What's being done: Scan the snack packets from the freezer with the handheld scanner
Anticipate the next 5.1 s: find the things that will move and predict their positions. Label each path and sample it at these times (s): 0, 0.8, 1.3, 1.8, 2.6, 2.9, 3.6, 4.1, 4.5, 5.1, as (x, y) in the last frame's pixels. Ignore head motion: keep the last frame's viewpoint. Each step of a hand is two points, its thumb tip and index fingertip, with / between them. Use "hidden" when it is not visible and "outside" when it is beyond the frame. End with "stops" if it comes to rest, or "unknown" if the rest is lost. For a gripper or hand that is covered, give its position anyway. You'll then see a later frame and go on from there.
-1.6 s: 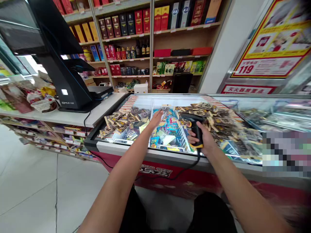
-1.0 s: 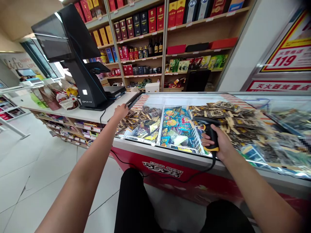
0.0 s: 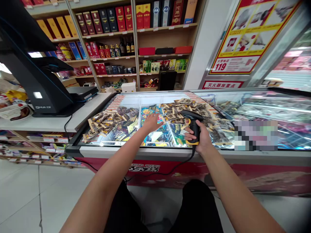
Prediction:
black and yellow handheld barcode scanner: (194, 124) (192, 125) (185, 124) (177, 121) (191, 127) (193, 126) (197, 127) (197, 127) (184, 125) (173, 120)
brown and gold snack packet: hidden (166, 109) (162, 110) (159, 111) (122, 112) hidden hidden hidden hidden hidden
brown and gold snack packet: hidden hidden hidden hidden hidden hidden (175, 118) (155, 107) stops
left hand: (164, 122)/(160, 115) (161, 113)/(163, 113) unknown
right hand: (194, 120)/(189, 123) (192, 121)/(187, 125) (183, 121)/(181, 125) (175, 119)/(175, 125) (192, 123)/(189, 126) (193, 123)/(189, 124) (199, 124)/(194, 124) (199, 125)/(194, 125) (183, 121)/(181, 126) (170, 117)/(169, 122)

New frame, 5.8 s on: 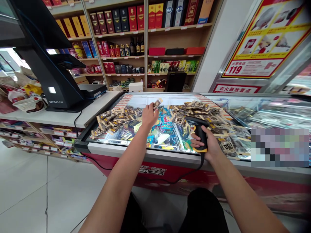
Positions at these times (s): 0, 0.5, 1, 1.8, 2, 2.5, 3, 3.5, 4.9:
black and yellow handheld barcode scanner: (200, 131) (196, 130) (198, 129) (201, 130) (201, 129) (197, 127) (186, 130) (183, 130) (195, 131)
brown and gold snack packet: (157, 105) (120, 100) hidden hidden hidden hidden hidden hidden hidden
brown and gold snack packet: hidden hidden hidden (167, 111) (163, 108) (163, 113) (161, 111) (160, 111) (126, 100)
left hand: (157, 109)/(155, 104) (126, 106)/(121, 104) (144, 111)/(140, 108) (165, 113)/(165, 116) (160, 112)/(162, 114) (163, 117)/(158, 110) (160, 114)/(155, 108) (159, 113)/(155, 109) (125, 104)/(125, 100)
right hand: (199, 126)/(197, 131) (196, 126)/(195, 132) (197, 126)/(194, 130) (201, 125)/(196, 129) (201, 125)/(196, 129) (196, 122)/(190, 126) (183, 126)/(181, 130) (181, 126)/(179, 131) (195, 129)/(192, 128)

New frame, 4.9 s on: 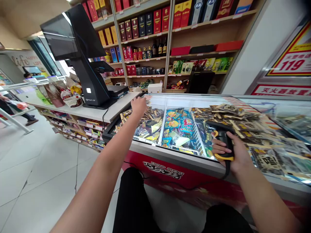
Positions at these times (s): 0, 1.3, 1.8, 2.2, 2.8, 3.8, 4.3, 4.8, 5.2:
black and yellow handheld barcode scanner: (223, 137) outside outside outside (232, 130) (201, 124) (215, 133) (223, 130) (290, 133)
brown and gold snack packet: hidden hidden hidden (208, 113) (180, 112) (179, 112) (164, 109) hidden hidden
left hand: (145, 104)/(146, 101) (250, 163)/(273, 158) (256, 153)/(267, 154) (206, 113)/(206, 117) (179, 116)/(175, 111) (177, 117)/(174, 110) (162, 111)/(165, 106) (161, 116)/(158, 113) (193, 126)/(197, 124)
right hand: (223, 135)/(219, 134) outside outside outside (230, 127)/(224, 130) (197, 121)/(194, 126) (214, 126)/(215, 133) (225, 126)/(220, 130) (306, 136)/(280, 131)

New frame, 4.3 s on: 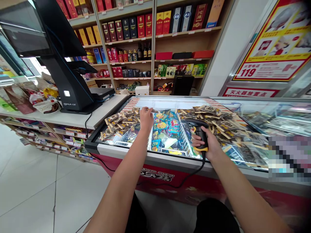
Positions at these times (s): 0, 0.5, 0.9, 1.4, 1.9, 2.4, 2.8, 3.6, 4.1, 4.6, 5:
black and yellow handheld barcode scanner: (200, 133) (206, 130) (258, 130) (282, 133) (271, 135) (205, 130) (182, 125) (190, 126) (182, 129) (194, 128) (268, 135)
brown and gold snack packet: hidden hidden hidden hidden (208, 110) (166, 111) (167, 115) (161, 113) (131, 112) hidden hidden
left hand: (150, 113)/(153, 109) (149, 119)/(146, 116) (180, 127)/(184, 125) (231, 131)/(226, 122) (197, 115)/(198, 116) (164, 115)/(162, 113) (164, 118)/(164, 116) (161, 114)/(163, 112) (133, 114)/(137, 112) (145, 121)/(145, 117) (216, 133)/(216, 127)
right hand: (198, 126)/(199, 133) (208, 126)/(204, 130) (269, 131)/(250, 128) (299, 140)/(287, 133) (286, 138)/(265, 133) (203, 127)/(199, 130) (181, 123)/(180, 128) (190, 121)/(185, 128) (180, 124)/(179, 131) (198, 123)/(191, 128) (281, 134)/(259, 134)

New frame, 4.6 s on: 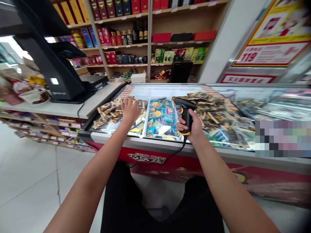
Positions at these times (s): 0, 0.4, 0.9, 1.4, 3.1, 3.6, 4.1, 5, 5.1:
black and yellow handheld barcode scanner: (186, 113) (254, 116) (282, 128) (278, 128) (174, 112) (179, 116) (216, 128) (243, 136) (232, 133)
brown and gold snack packet: hidden hidden hidden hidden hidden hidden hidden (185, 115) (176, 108)
left hand: (139, 108)/(139, 104) (208, 118)/(208, 112) (222, 121)/(223, 115) (169, 94)/(170, 96) unknown
right hand: (189, 108)/(183, 113) (266, 115)/(246, 117) (298, 128)/(275, 126) (288, 124)/(271, 124) (173, 107)/(173, 116) (178, 110)/(177, 117) (219, 121)/(209, 126) (243, 130)/(235, 134) (233, 127)/(226, 131)

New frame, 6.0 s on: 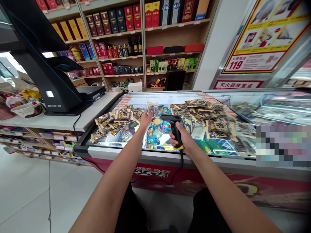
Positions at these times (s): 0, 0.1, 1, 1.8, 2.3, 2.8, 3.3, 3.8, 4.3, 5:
black and yellow handheld barcode scanner: (175, 127) (174, 128) (180, 128) (271, 143) (270, 144) (268, 141) (203, 123) (178, 118) (188, 120) (201, 127)
brown and gold snack packet: hidden hidden hidden hidden (214, 127) (165, 108) (162, 110) (162, 110) (162, 106) hidden
left hand: (153, 110)/(151, 109) (153, 111)/(152, 109) (138, 114)/(138, 112) (206, 130)/(209, 121) (211, 125)/(211, 123) (166, 107)/(163, 105) (162, 112)/(157, 107) (164, 112)/(162, 107) (160, 110)/(161, 105) (150, 114)/(148, 110)
right hand: (176, 121)/(174, 131) (175, 122)/(172, 130) (183, 120)/(180, 132) (286, 137)/(259, 140) (289, 137)/(259, 139) (278, 136)/(261, 140) (208, 117)/(198, 123) (181, 112)/(174, 119) (191, 114)/(184, 122) (206, 120)/(196, 125)

